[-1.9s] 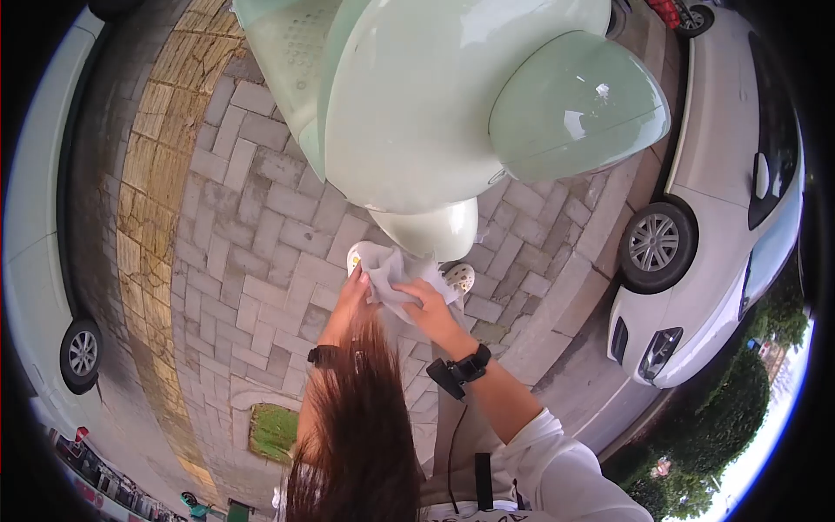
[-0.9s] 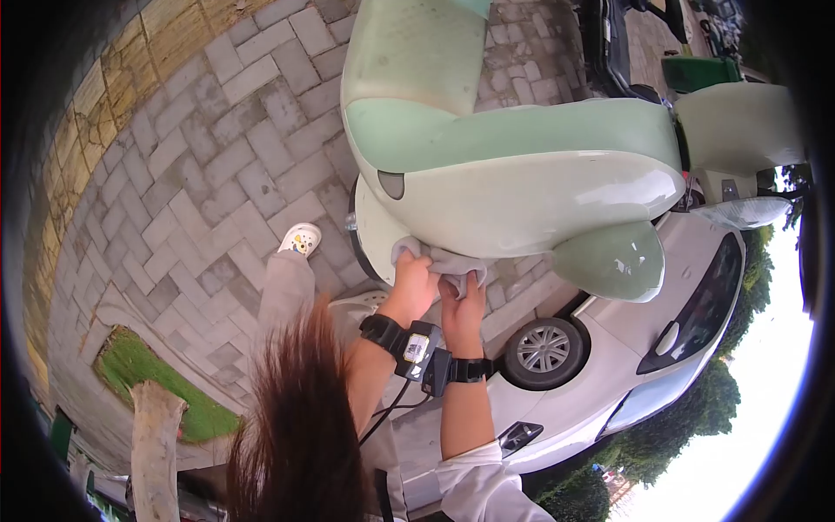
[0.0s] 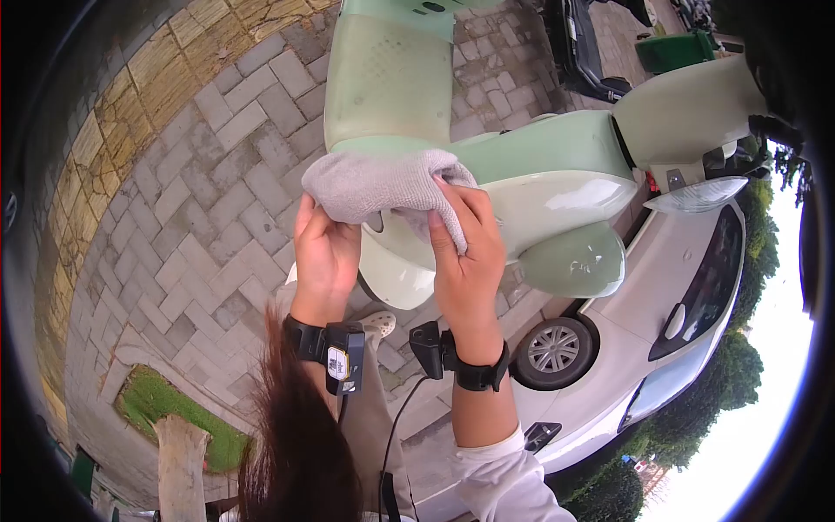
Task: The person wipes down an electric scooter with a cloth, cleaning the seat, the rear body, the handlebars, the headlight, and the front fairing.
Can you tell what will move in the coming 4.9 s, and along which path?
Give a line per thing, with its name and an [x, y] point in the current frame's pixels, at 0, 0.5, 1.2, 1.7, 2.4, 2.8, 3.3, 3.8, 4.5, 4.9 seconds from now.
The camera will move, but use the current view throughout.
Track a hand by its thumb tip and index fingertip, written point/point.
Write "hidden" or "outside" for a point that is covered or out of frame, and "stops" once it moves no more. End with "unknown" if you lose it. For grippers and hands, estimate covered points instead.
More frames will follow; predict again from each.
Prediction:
light gray cleaning cloth: [386, 187] [422, 385] [587, 263] [550, 253] [594, 250] [578, 254] [553, 273] [667, 270] [774, 149] [699, 104]
left hand: [333, 199]/[341, 171] [356, 332]/[376, 329] [582, 243]/[559, 203] [572, 268]/[579, 239] [582, 284]/[597, 257] [591, 225]/[592, 196] [574, 254]/[563, 236] [644, 294]/[651, 274] [760, 179]/[775, 152] [697, 111]/[693, 92]
right hand: [431, 214]/[437, 187] [477, 404]/[475, 391] [622, 235]/[619, 227] [590, 265]/[588, 235] [601, 288]/[614, 267] [598, 215]/[597, 202] [563, 244]/[555, 235] [681, 273]/[685, 265] [762, 181]/[778, 172] [702, 126]/[701, 103]

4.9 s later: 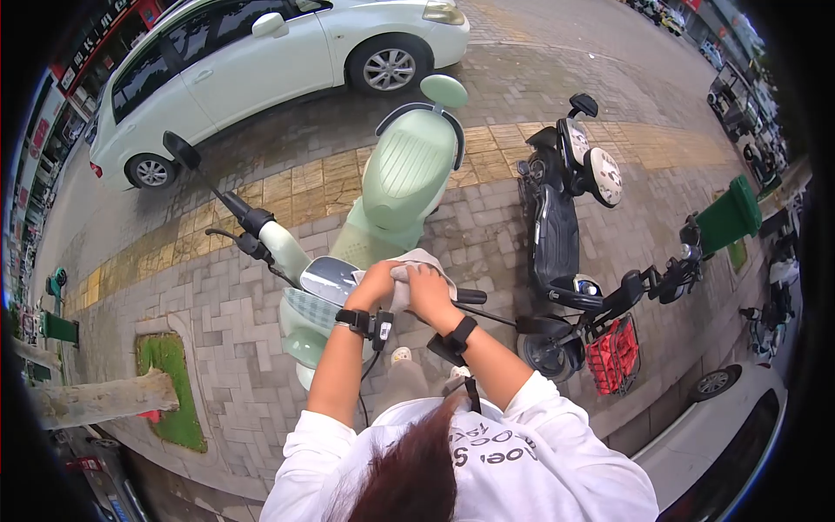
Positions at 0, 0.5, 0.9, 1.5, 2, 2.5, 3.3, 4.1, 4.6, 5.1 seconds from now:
light gray cleaning cloth: [415, 271] [399, 276] [414, 284] [433, 323] [450, 283] [466, 288] [461, 321] [507, 336] [569, 346] [528, 320]
left hand: [389, 276]/[405, 263] [376, 311]/[396, 284] [412, 272]/[417, 271] [422, 355]/[423, 338] [453, 335]/[446, 306] [467, 324]/[474, 299] [473, 334]/[471, 310] [490, 356]/[502, 335] [532, 355]/[560, 332] [504, 357]/[532, 343]
right hand: [413, 288]/[411, 270] [414, 308]/[406, 292] [415, 278]/[414, 271] [436, 350]/[431, 341] [456, 307]/[447, 290] [477, 309]/[473, 287] [469, 332]/[463, 323] [528, 331]/[525, 314] [591, 347]/[594, 331] [551, 350]/[547, 344]

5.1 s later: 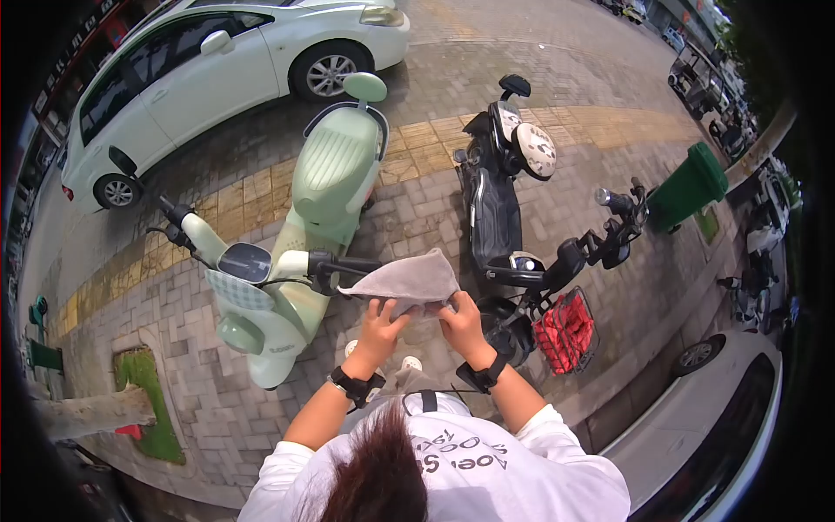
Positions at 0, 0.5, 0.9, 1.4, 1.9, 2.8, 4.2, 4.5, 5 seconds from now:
light gray cleaning cloth: [408, 281] [422, 261] [396, 310] [419, 330] [380, 338] [414, 304] [414, 290] [409, 299] [422, 292]
left hand: [390, 322]/[414, 305] [389, 294]/[414, 276] [371, 326]/[390, 314] [374, 345]/[393, 337] [351, 325]/[362, 309] [389, 300]/[394, 274] [393, 283]/[393, 247] [380, 281]/[389, 255] [407, 291]/[408, 253]
right hand: [443, 313]/[431, 305] [436, 311]/[429, 295] [421, 351]/[410, 333] [427, 351]/[429, 335] [413, 358]/[416, 343] [435, 304]/[449, 295] [438, 288]/[441, 290] [442, 287]/[449, 283] [437, 287]/[446, 268]

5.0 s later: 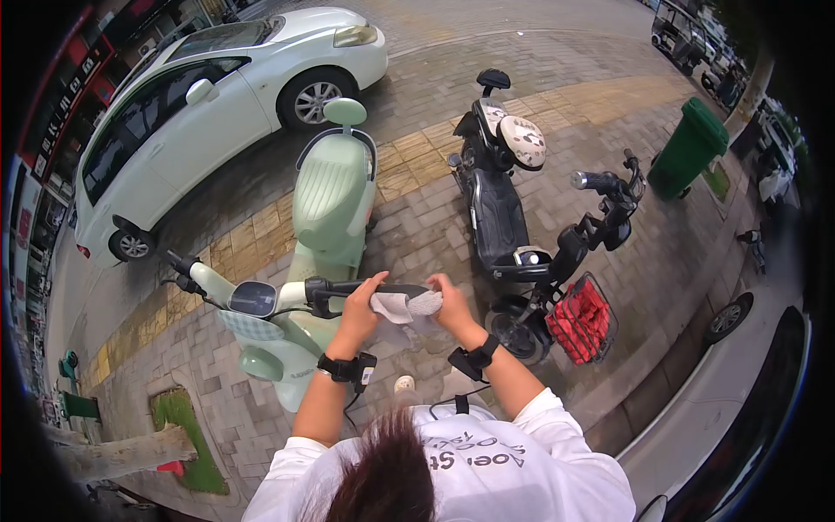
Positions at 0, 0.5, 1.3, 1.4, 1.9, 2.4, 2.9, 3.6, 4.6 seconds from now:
light gray cleaning cloth: [407, 307] [381, 310] [347, 275] [349, 278] [326, 295] [324, 291] [264, 337] [256, 320] [228, 312]
left hand: [391, 308]/[385, 272] [356, 299]/[357, 283] [350, 300]/[350, 279] [350, 301]/[348, 281] [321, 303]/[324, 286] [315, 313]/[319, 290] [254, 358]/[254, 338] [253, 341]/[252, 327] [226, 320]/[227, 308]
right hand: [423, 300]/[428, 281] [410, 306]/[403, 295] [358, 309]/[345, 289] [354, 300]/[350, 284] [327, 298]/[320, 286] [337, 312]/[320, 301] [287, 351]/[272, 337] [270, 332]/[261, 322] [228, 320]/[222, 313]

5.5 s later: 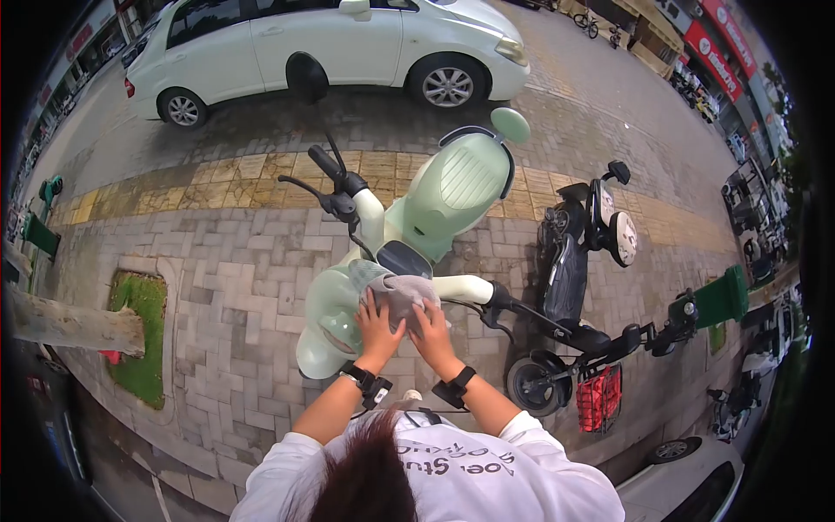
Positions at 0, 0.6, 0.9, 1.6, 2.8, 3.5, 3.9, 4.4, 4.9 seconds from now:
light gray cleaning cloth: [403, 298] [386, 280] [379, 286] [361, 326] [460, 291] [407, 267] [405, 275] [407, 275] [446, 267]
left hand: [401, 323]/[384, 294] [357, 292]/[359, 266] [349, 298]/[350, 273] [352, 334]/[358, 321] [423, 311]/[442, 293] [404, 273]/[394, 263] [401, 281]/[386, 275] [403, 284]/[392, 279] [432, 297]/[434, 287]
right hand: [413, 329]/[415, 305] [367, 304]/[357, 282] [366, 311]/[355, 292] [367, 346]/[364, 326] [466, 328]/[469, 301] [401, 287]/[417, 270] [403, 288]/[418, 283] [408, 276]/[420, 280] [440, 288]/[449, 275]

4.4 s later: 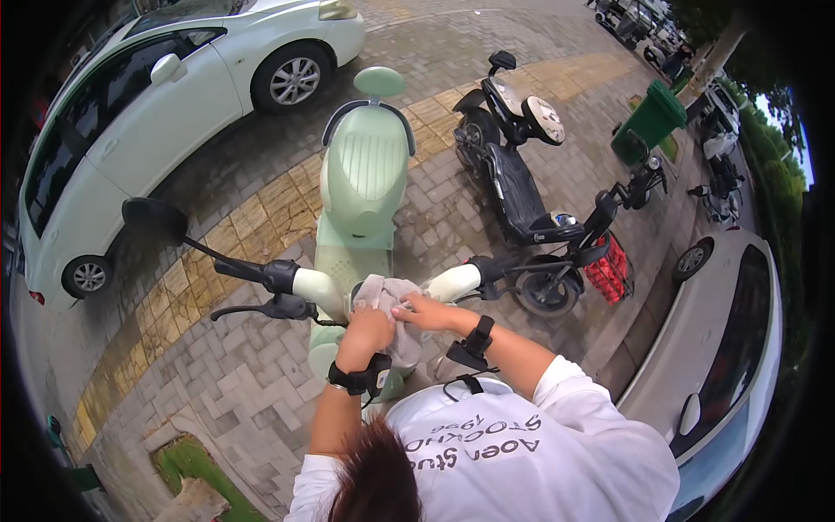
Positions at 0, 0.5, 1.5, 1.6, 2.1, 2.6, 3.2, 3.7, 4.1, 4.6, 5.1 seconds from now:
light gray cleaning cloth: [389, 308] [421, 282] [474, 268] [469, 282] [525, 280] [505, 277] [420, 358] [278, 278] [307, 318] [236, 257] [258, 328]
left hand: [392, 321]/[378, 320] [429, 320]/[423, 306] [455, 295]/[462, 279] [445, 314]/[450, 300] [510, 314]/[518, 292] [497, 313]/[508, 294] [407, 392]/[406, 367] [300, 307]/[284, 293] [317, 342]/[302, 325] [249, 275]/[221, 254] [246, 365]/[226, 346]
right hand: [393, 313]/[402, 300] [429, 305]/[428, 287] [471, 297]/[473, 284] [465, 314]/[467, 301] [532, 289]/[534, 278] [512, 283]/[507, 271] [452, 358]/[443, 347] [314, 306]/[280, 289] [339, 338]/[305, 315] [265, 267]/[238, 244] [314, 324]/[279, 305]

